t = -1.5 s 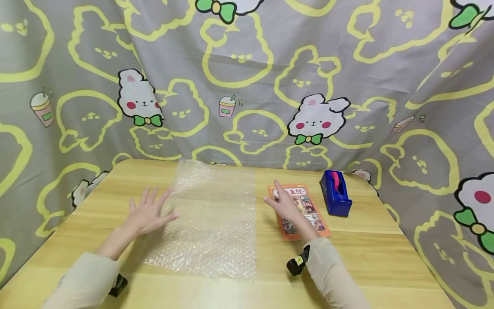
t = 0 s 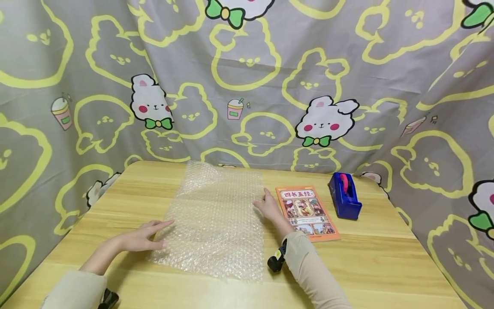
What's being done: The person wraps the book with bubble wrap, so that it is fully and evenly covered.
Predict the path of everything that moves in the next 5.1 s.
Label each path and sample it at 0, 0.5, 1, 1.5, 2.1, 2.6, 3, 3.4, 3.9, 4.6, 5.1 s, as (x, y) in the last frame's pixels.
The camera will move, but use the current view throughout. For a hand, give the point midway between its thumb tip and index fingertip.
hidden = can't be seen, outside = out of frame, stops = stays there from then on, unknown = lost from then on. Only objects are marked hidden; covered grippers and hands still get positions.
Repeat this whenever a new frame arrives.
left hand: (168, 234) (165, 224) (164, 228) (165, 225) (166, 219) (168, 216) (170, 213) (172, 210) (171, 211) (171, 211) (176, 209)
right hand: (260, 195) (258, 203) (255, 202) (257, 205) (260, 207) (263, 216) (259, 212) (260, 212) (261, 211) (261, 212) (265, 207)

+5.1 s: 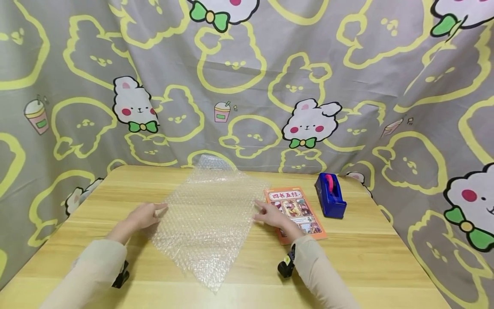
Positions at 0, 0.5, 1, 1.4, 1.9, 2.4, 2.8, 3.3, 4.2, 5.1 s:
left hand: (162, 213) (205, 209) (242, 208) (261, 212) (277, 221) (281, 224) (283, 222) (282, 215) (284, 217) (281, 208)
right hand: (254, 209) (263, 208) (287, 208) (301, 212) (309, 216) (312, 220) (312, 223) (313, 223) (312, 226) (317, 216)

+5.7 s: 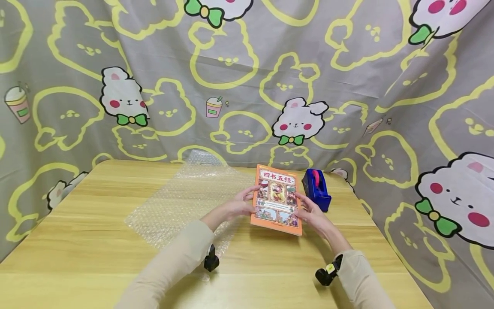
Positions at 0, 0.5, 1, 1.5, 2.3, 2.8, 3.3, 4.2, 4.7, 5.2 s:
orange illustrated book: (276, 198) (265, 197) (251, 196) (236, 195) (214, 195) (205, 195) (201, 199) stops
left hand: (259, 199) (247, 197) (232, 196) (217, 197) (193, 199) (185, 199) (182, 204) (186, 205) (186, 205) (184, 209)
right hand: (296, 204) (285, 201) (270, 199) (255, 197) (231, 196) (223, 196) (218, 200) stops

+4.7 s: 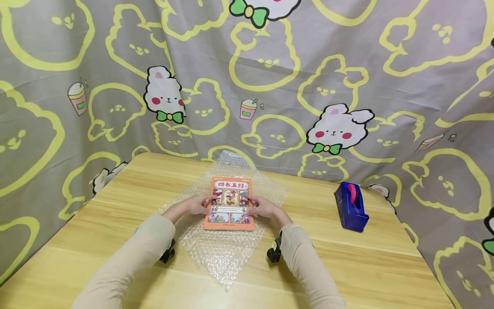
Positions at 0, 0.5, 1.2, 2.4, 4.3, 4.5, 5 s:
clear bubble wrap sheet: (224, 213) (224, 213) (224, 213) (223, 214) (226, 201) stops
right hand: (246, 205) (247, 205) (244, 216) (242, 244) (246, 218) (247, 216) (242, 214)

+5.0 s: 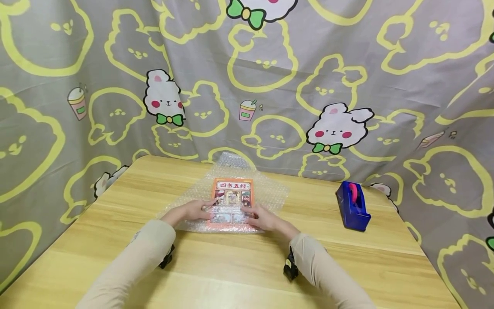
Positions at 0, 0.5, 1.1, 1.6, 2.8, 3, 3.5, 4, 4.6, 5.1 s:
right hand: (242, 215) (242, 217) (244, 208) (249, 169) (242, 184) (242, 190) (243, 190) (246, 186) (253, 186) (258, 182)

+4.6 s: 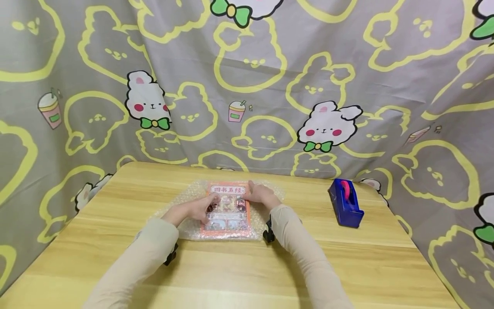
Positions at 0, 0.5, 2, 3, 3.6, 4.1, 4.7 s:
right hand: (245, 188) (250, 185) (282, 189) (252, 192) (241, 198) stops

